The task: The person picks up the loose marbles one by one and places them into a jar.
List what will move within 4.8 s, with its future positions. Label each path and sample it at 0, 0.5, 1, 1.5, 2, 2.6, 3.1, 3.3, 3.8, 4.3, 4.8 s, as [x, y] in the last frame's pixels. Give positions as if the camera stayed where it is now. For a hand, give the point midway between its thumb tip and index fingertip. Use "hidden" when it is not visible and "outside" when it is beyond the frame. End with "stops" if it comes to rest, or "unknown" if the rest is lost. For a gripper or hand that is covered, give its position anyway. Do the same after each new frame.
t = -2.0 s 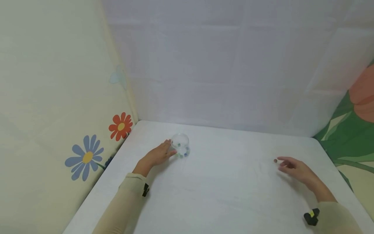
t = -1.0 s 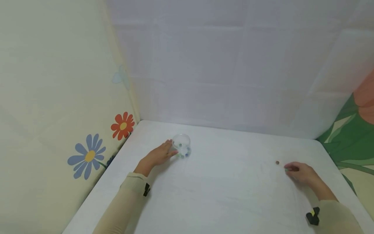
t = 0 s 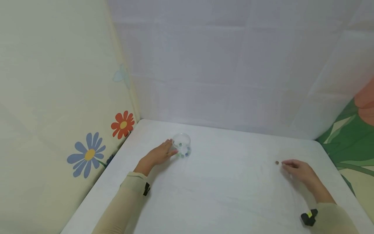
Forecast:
green glass marble: [283, 164] [279, 163] [271, 160] [263, 157] [254, 154] [241, 150] [230, 146] [225, 144] [212, 140] [199, 138] [189, 137]
right hand: [277, 164] [272, 163] [264, 159] [255, 157] [246, 155] [235, 150] [223, 147] [218, 145] [205, 142] [192, 140] [181, 138]

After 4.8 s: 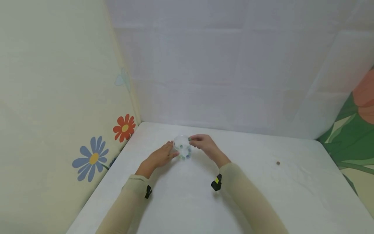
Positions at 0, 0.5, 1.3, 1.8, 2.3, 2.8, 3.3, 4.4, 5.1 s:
right hand: [183, 140] [179, 140] [189, 140] [213, 144] [239, 148] [260, 152] [272, 156] [275, 163] [274, 164]

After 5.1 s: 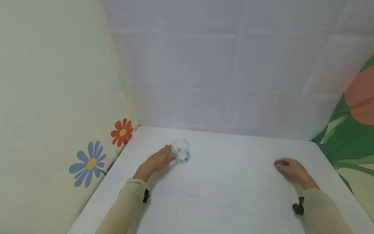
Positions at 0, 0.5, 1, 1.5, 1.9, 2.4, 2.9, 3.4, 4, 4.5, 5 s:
brown glass marble: [275, 164] [275, 164] [275, 163] [271, 161] [268, 161] [262, 159] [254, 157] [247, 156] [241, 154] [230, 153] [221, 150]
right hand: [272, 165] [272, 165] [272, 164] [265, 162] [262, 161] [255, 160] [248, 158] [240, 157] [235, 156] [224, 154] [215, 152]

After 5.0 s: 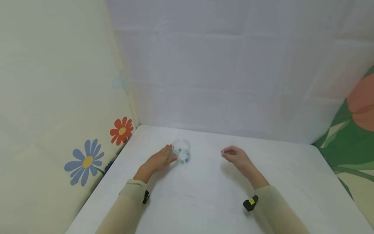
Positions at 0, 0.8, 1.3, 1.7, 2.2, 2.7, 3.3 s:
brown glass marble: [222, 151] [204, 147] [194, 145] [189, 144] [186, 144] hidden hidden
right hand: [216, 154] [197, 149] [188, 147] [183, 145] [179, 145] [180, 144] unknown

